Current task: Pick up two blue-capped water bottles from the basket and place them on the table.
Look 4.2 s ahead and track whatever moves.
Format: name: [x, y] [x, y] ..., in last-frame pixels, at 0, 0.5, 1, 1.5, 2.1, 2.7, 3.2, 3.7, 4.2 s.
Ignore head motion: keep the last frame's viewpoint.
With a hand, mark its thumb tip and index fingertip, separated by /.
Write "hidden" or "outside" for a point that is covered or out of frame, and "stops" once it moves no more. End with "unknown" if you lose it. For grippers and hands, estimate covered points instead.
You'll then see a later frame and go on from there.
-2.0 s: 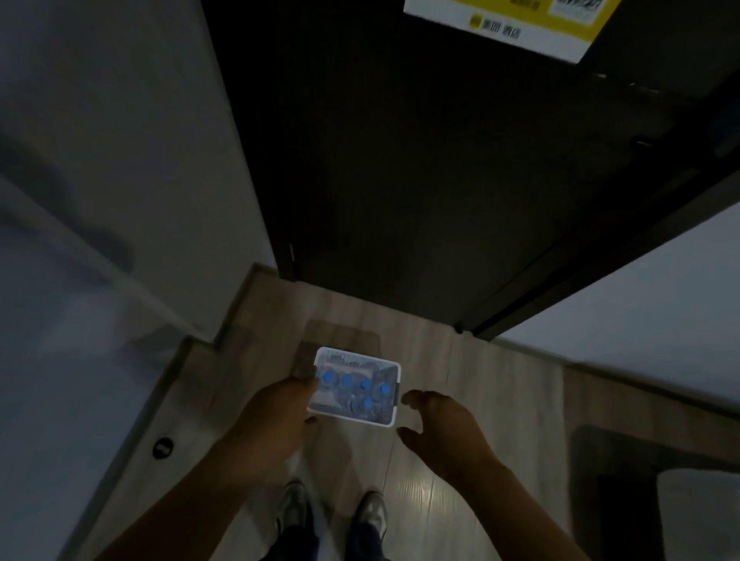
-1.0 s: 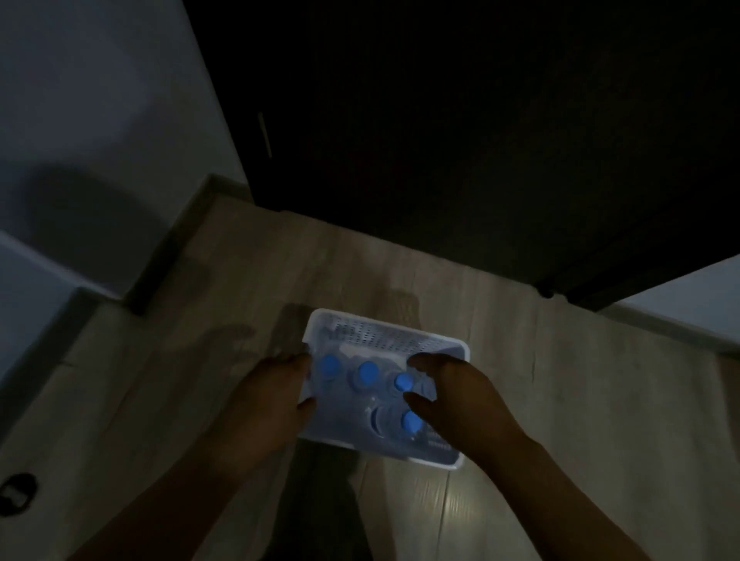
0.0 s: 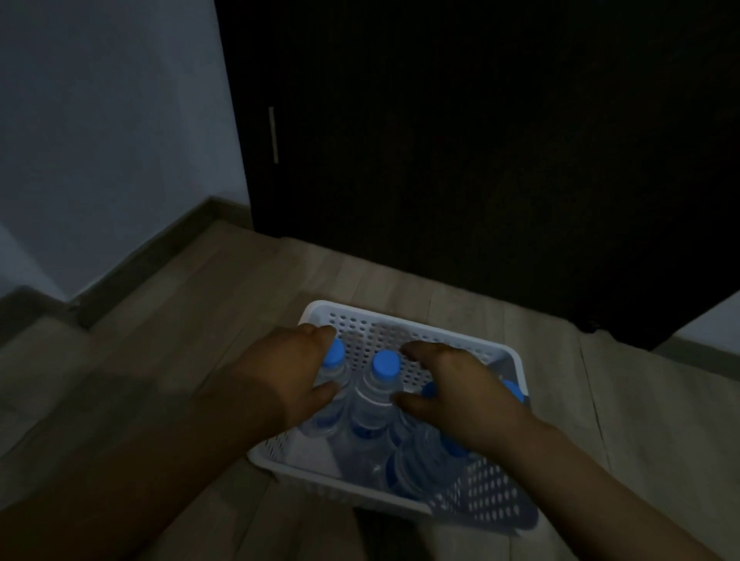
blue-capped water bottle: [327, 393] [327, 394] [328, 396] [317, 356] [340, 301] outside hidden hidden hidden
blue-capped water bottle: [375, 398] [373, 399] [377, 389] [416, 334] [488, 284] hidden hidden hidden hidden
left hand: [347, 376]/[341, 316] [355, 372]/[351, 355] [347, 361]/[347, 346] [333, 295]/[331, 290] [375, 165]/[381, 172] unknown
right hand: [388, 391]/[390, 340] [370, 389]/[372, 356] [378, 369]/[371, 356] [441, 290]/[431, 278] [532, 149]/[523, 149] unknown

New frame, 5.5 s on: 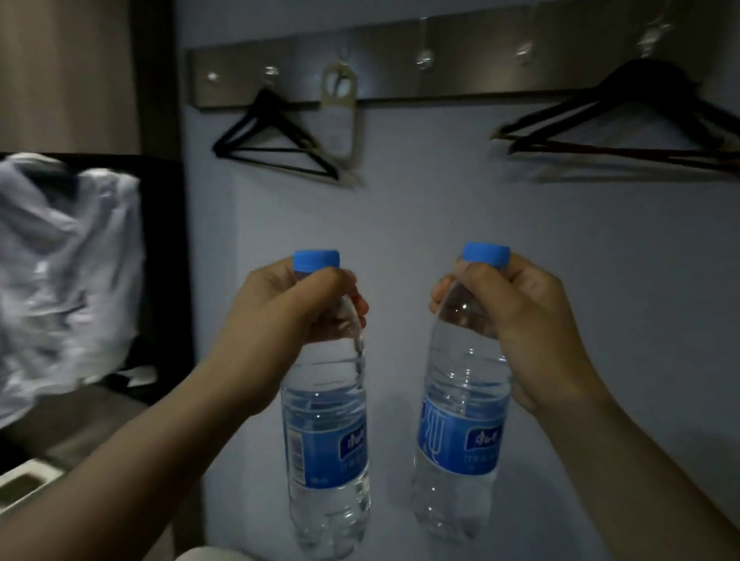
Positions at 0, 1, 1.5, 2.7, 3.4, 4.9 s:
blue-capped water bottle: [325, 411] outside outside outside outside outside
blue-capped water bottle: [465, 396] [138, 404] outside outside outside outside
left hand: [352, 280]/[362, 291] outside outside outside outside outside
right hand: [455, 271]/[446, 278] [100, 347]/[105, 349] outside outside outside outside

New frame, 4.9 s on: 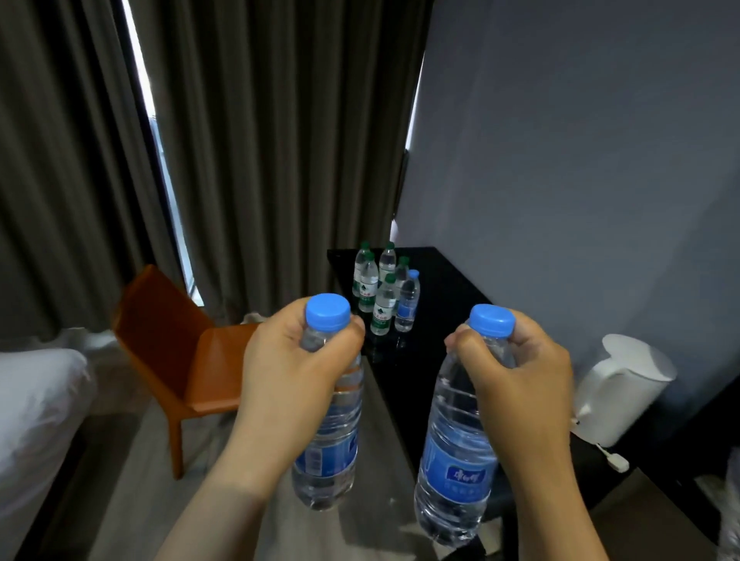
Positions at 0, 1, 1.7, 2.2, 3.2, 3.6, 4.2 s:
blue-capped water bottle: [327, 414] [379, 260] [392, 277] [399, 290] [398, 306] stops
blue-capped water bottle: [465, 434] [433, 264] [429, 277] [426, 291] [429, 310] stops
left hand: [356, 325]/[345, 332] [393, 240]/[389, 244] [405, 274]/[404, 268] [411, 293]/[411, 285] [412, 308]/[409, 303] stops
right hand: [453, 334]/[456, 340] [434, 234]/[436, 231] [431, 264]/[435, 267] [430, 280]/[435, 286] [432, 304]/[438, 300] [425, 301]/[431, 295] [425, 307]/[439, 296]

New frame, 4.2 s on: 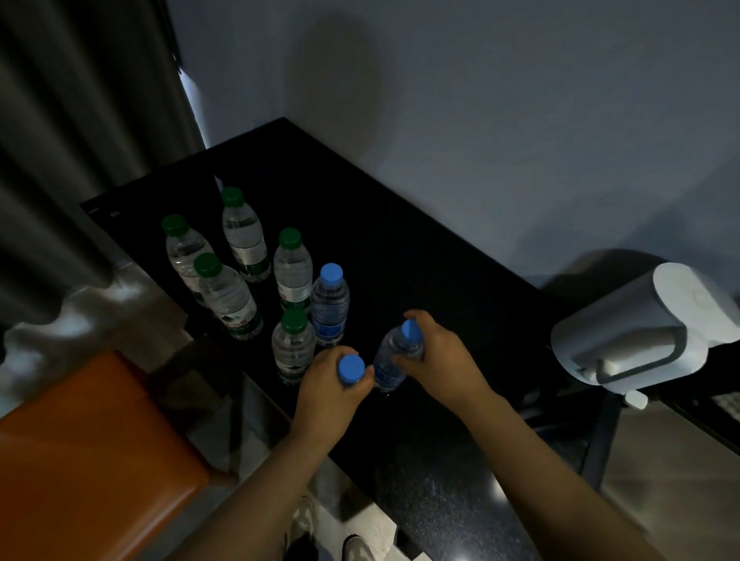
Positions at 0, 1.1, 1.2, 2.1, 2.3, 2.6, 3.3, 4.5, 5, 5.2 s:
left hand: [371, 369]/[360, 360] [506, 461]/[517, 426] [535, 495]/[547, 465] outside unknown
right hand: [392, 354]/[404, 310] [521, 529]/[528, 502] outside/[561, 543] unknown

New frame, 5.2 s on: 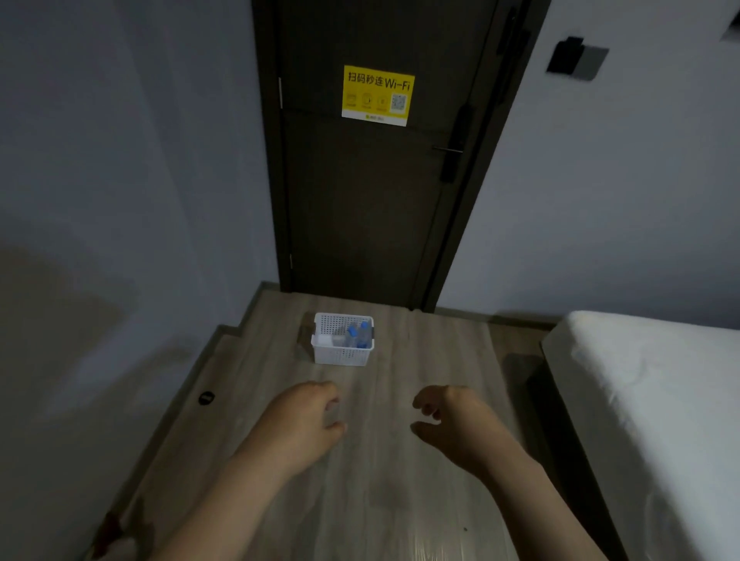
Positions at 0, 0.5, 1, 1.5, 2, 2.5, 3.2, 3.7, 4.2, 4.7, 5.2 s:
blue-capped water bottle: hidden [351, 338] [351, 338] [351, 338] [351, 338] [351, 338] [351, 338] [352, 338] [349, 336] [348, 310] [347, 250]
blue-capped water bottle: hidden [363, 333] [363, 333] [363, 333] [363, 333] [363, 333] [363, 333] [363, 331] [364, 331] [368, 312] [373, 255]
left hand: [349, 419]/[344, 396] [333, 302]/[333, 293] [336, 258]/[337, 255] [363, 243]/[359, 244] [358, 273]/[353, 273] [350, 319]/[347, 317] [352, 337]/[351, 329] [357, 340]/[357, 333] [353, 336]/[351, 330] [351, 301]/[349, 300] [349, 240]/[348, 237]
right hand: [408, 426]/[406, 401] [379, 317]/[379, 308] [375, 270]/[377, 266] [397, 246]/[397, 244] [383, 271]/[383, 269] [368, 315]/[369, 310] [360, 330]/[363, 324] [360, 325]/[360, 321] [363, 323]/[363, 320] [369, 300]/[368, 300] [373, 235]/[373, 241]

